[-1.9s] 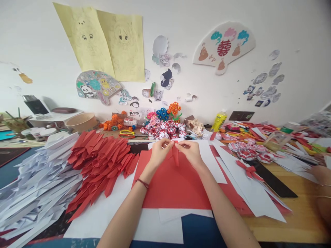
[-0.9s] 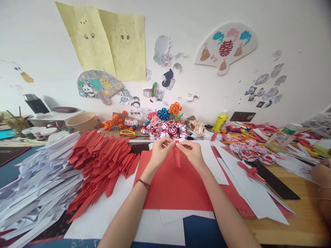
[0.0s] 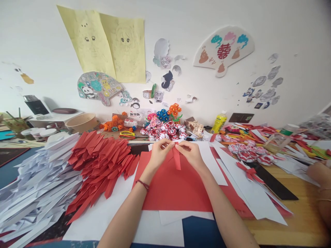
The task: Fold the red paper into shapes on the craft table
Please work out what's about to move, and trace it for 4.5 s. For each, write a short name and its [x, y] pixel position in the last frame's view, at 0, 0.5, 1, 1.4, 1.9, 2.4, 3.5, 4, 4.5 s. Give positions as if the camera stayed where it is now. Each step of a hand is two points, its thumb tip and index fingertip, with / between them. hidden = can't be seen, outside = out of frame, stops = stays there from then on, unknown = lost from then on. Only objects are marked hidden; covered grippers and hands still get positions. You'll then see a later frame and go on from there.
folded red paper strip: [176, 156] [176, 155] [177, 156] [176, 156] [176, 156] [176, 155] [180, 150] [181, 149] [183, 147]
left hand: [175, 142]/[174, 146] [174, 143]/[174, 144] [175, 143]/[175, 145] [175, 143]/[175, 144] [175, 143]/[175, 147] [177, 144]/[175, 149] [181, 148]/[179, 151] [183, 150]/[181, 154] [182, 151]/[178, 158]
right hand: [177, 145]/[176, 148] [177, 145]/[176, 145] [178, 145]/[177, 145] [178, 145]/[176, 145] [178, 145]/[177, 148] [179, 144]/[179, 148] [185, 141]/[185, 144] [187, 139]/[188, 142] [189, 138]/[189, 142]

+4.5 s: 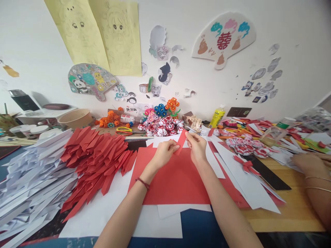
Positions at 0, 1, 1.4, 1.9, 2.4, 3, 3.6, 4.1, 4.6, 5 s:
folded red paper strip: [180, 141] [176, 142] [183, 141] [182, 141] [182, 141] [179, 145] [176, 138] [176, 140] [171, 143] [170, 145]
left hand: [180, 146]/[176, 153] [174, 142]/[175, 146] [173, 148]/[175, 152] [171, 146]/[173, 150] [170, 145]/[172, 150] [180, 150]/[178, 144] [175, 144]/[176, 142] [170, 141]/[170, 143] [166, 137]/[166, 138] [165, 138]/[165, 139]
right hand: [187, 133]/[187, 136] [176, 139]/[177, 141] [189, 132]/[191, 134] [190, 132]/[191, 136] [189, 133]/[190, 137] [182, 137]/[184, 141] [177, 137]/[175, 136] [175, 140]/[173, 139] [172, 143]/[171, 142] [170, 144]/[169, 142]

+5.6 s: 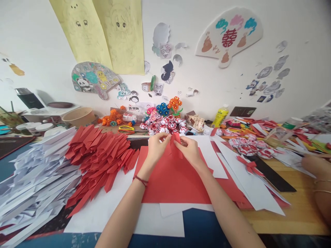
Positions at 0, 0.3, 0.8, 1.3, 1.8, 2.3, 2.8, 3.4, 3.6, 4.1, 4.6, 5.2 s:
left hand: [171, 136]/[171, 138] [172, 137]/[172, 139] [172, 138]/[172, 140] [173, 139]/[173, 141] [171, 137]/[171, 139] [172, 137]/[172, 139] [172, 138]/[171, 139] [172, 137]/[172, 140] [172, 137]/[172, 140] [172, 138]/[171, 143] [172, 137]/[172, 138] [177, 146]/[173, 149]
right hand: [176, 141]/[175, 144] [176, 142]/[176, 146] [175, 142]/[177, 147] [175, 141]/[174, 144] [174, 142]/[177, 147] [175, 141]/[175, 145] [174, 143]/[172, 141] [175, 142]/[177, 147] [175, 142]/[177, 146] [176, 140]/[175, 142] [174, 143]/[173, 143] [183, 136]/[182, 134]

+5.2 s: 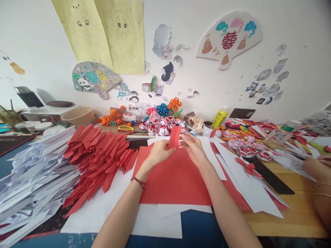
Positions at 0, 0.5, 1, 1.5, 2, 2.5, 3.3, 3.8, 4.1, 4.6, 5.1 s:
folded red paper strip: [174, 138] [179, 134] [176, 132] [174, 131] [176, 130] [176, 132] [177, 131] [178, 131] [179, 131] [180, 131] [182, 131]
left hand: [176, 147]/[173, 149] [173, 144]/[174, 132] [170, 143]/[174, 144] [173, 142]/[174, 142] [173, 140]/[172, 141] [174, 142]/[174, 143] [172, 140]/[172, 137] [173, 138]/[170, 130] [173, 138]/[172, 143] [172, 137]/[173, 142] [176, 141]/[175, 146]
right hand: [182, 136]/[181, 135] [178, 139]/[178, 145] [178, 139]/[177, 143] [178, 139]/[178, 144] [176, 141]/[175, 140] [178, 140]/[177, 142] [175, 143]/[173, 140] [176, 141]/[174, 139] [176, 141]/[174, 139] [177, 141]/[175, 139] [178, 140]/[177, 139]

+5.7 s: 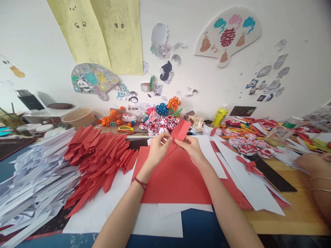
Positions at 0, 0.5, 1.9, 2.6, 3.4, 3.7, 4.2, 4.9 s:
folded red paper strip: [180, 130] [181, 131] [172, 145] stops
right hand: [177, 140]/[174, 139] [179, 137]/[177, 138] [171, 145]/[169, 146] [172, 145]/[171, 146] [173, 143]/[172, 147] [173, 140]/[177, 149] [172, 142]/[179, 151] [173, 142]/[179, 150]

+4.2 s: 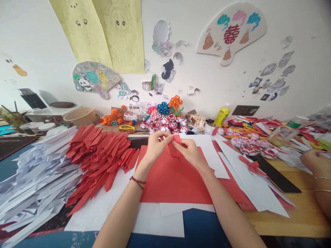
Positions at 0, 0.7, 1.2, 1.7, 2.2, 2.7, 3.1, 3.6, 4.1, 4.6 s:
folded red paper strip: [175, 145] [176, 145] [177, 147] [175, 146] [175, 141] [174, 139] [176, 140] [175, 134] stops
left hand: [172, 135]/[172, 138] [171, 135]/[170, 140] [173, 137]/[171, 142] [173, 136]/[169, 142] [169, 133]/[167, 139] [167, 133]/[168, 133] [170, 143]/[169, 143] [174, 140]/[171, 146] [169, 140]/[176, 137] [172, 141]/[174, 142]
right hand: [174, 141]/[180, 150] [175, 142]/[181, 149] [175, 141]/[184, 149] [175, 141]/[183, 149] [177, 138]/[175, 141] [174, 143]/[175, 145] [185, 134]/[184, 130] [177, 140]/[175, 141] [180, 138]/[180, 143] [180, 138]/[177, 141]

